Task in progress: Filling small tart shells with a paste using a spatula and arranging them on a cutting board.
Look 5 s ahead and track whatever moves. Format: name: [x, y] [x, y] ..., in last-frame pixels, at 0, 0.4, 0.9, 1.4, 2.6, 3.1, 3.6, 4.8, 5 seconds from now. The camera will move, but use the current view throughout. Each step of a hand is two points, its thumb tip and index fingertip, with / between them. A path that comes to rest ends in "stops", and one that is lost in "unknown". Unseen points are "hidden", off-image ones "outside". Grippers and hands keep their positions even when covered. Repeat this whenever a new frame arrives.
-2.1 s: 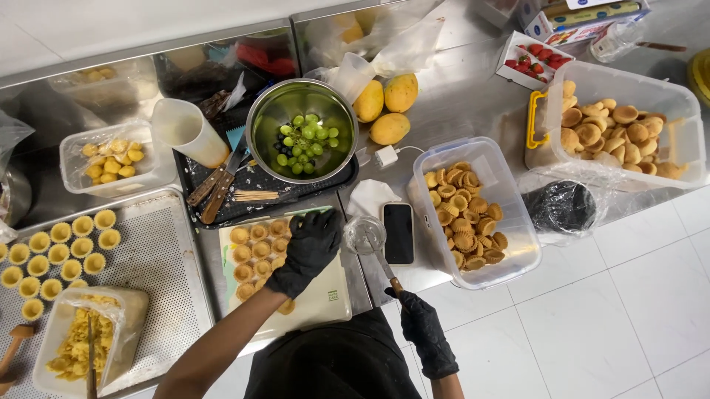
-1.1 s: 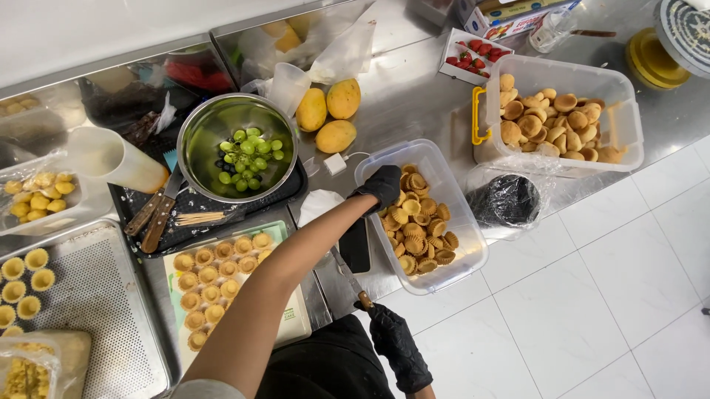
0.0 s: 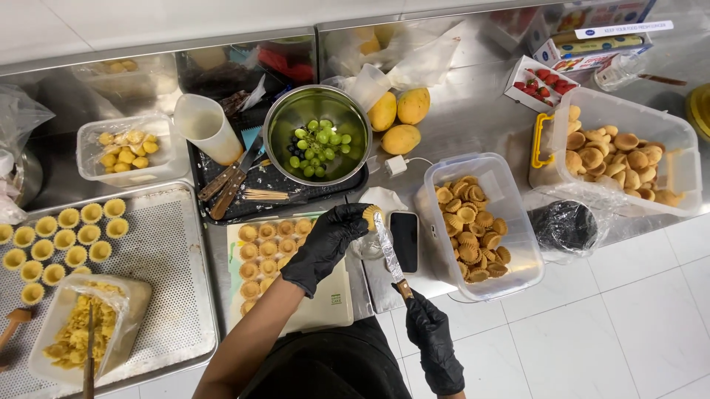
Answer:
metal spatula with wooden handle: [395, 269] [404, 275] [407, 266] [403, 267] [390, 287] [400, 276] [404, 277] [400, 278] [397, 263]
small golden tart shell: [372, 217] [368, 223] [340, 239] [310, 263] hidden hidden hidden hidden hidden
small golden tart shell: hidden hidden hidden hidden hidden [462, 214] [466, 188] [362, 205] [371, 218]
left hand: [363, 225]/[366, 210] [359, 232]/[363, 216] [327, 247]/[332, 232] [308, 286]/[319, 271] [450, 224]/[455, 211] [458, 224]/[473, 208] [453, 196]/[462, 177] [344, 212]/[347, 198] [355, 225]/[360, 209]
right hand: [415, 304]/[407, 294] [425, 310]/[419, 298] [418, 296]/[409, 288] [417, 294]/[404, 287] [407, 314]/[393, 308] [417, 301]/[401, 297] [416, 310]/[408, 299] [418, 318]/[420, 292] [419, 300]/[411, 286]

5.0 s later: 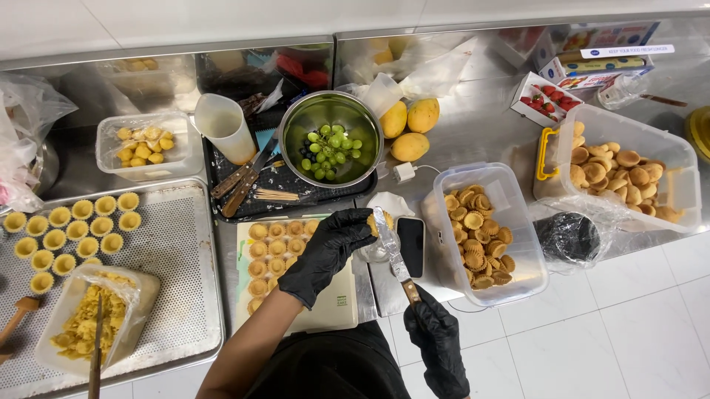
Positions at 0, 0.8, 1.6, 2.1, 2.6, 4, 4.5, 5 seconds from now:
metal spatula with wooden handle: [401, 269] [399, 298] [406, 292] [407, 290] [401, 295] [402, 300] [403, 300] [399, 294]
small golden tart shell: [377, 223] [327, 209] [311, 282] hidden hidden hidden hidden hidden
left hand: [362, 229]/[367, 214] [318, 222]/[320, 208] [307, 310]/[319, 293] [350, 261]/[350, 248] [443, 242]/[446, 230] [431, 232]/[428, 222] [467, 212]/[458, 216] [467, 245]/[458, 234]
right hand: [422, 306]/[413, 292] [428, 324]/[421, 313] [432, 322]/[421, 312] [428, 321]/[415, 314] [417, 327]/[406, 317] stops

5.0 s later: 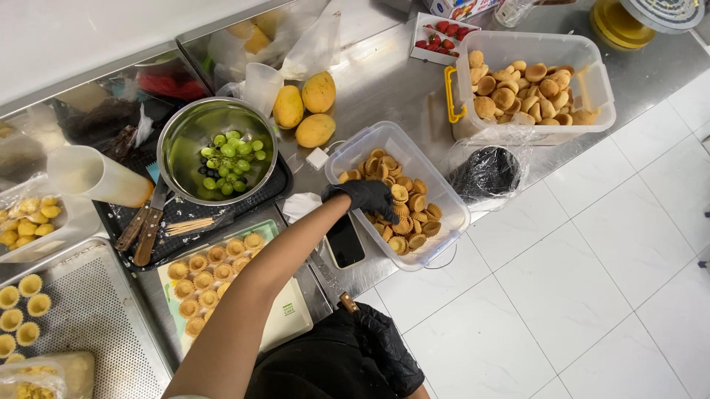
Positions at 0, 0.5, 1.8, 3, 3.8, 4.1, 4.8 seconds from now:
metal spatula with wooden handle: [338, 288] [335, 287] [339, 285] [322, 255] [338, 260] [344, 276] [347, 274]
small golden tart shell: hidden hidden hidden [302, 189] [269, 256] [292, 245] [304, 245]
left hand: [397, 216]/[388, 207] [400, 200]/[401, 198] [371, 212]/[369, 199] [293, 191]/[311, 177] [262, 265]/[263, 249] [289, 252]/[288, 237] [300, 252]/[298, 236]
right hand: [357, 316]/[348, 311] [357, 314]/[346, 309] [360, 311]/[351, 303] [336, 275]/[340, 270] [362, 275]/[356, 278] [375, 300]/[365, 297] [368, 300]/[362, 293]

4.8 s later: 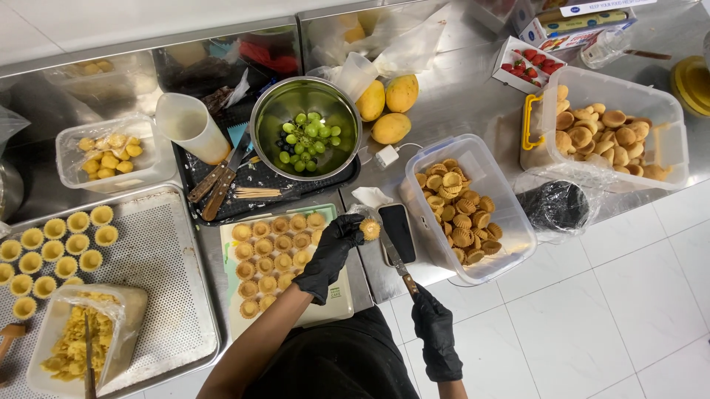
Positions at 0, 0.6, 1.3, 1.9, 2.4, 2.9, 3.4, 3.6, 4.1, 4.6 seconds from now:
metal spatula with wooden handle: [401, 267] [395, 265] [391, 268] [374, 273] [379, 269] [379, 272] [379, 246] [378, 239] [397, 254] [392, 268]
small golden tart shell: [369, 229] [317, 300] [307, 294] [308, 291] [308, 291] [308, 291] [308, 291] [308, 291] [308, 291] hidden
small golden tart shell: hidden hidden hidden hidden hidden hidden [432, 185] [368, 192] [341, 220] [360, 226]
left hand: [362, 235]/[361, 220] [307, 334]/[320, 310] [307, 325]/[310, 297] [439, 206]/[440, 199] [415, 201]/[415, 199] [425, 212]/[424, 203] [431, 197]/[435, 176] [360, 204]/[365, 183] [330, 225]/[332, 213] [353, 231]/[355, 220]
right hand: [419, 296]/[411, 289] [414, 295]/[407, 289] [409, 293]/[401, 286] [394, 299]/[387, 290] [401, 295]/[394, 288] [400, 294]/[392, 288] [390, 266]/[391, 268] [390, 252]/[390, 254] [426, 276]/[415, 273] [416, 293]/[406, 287]

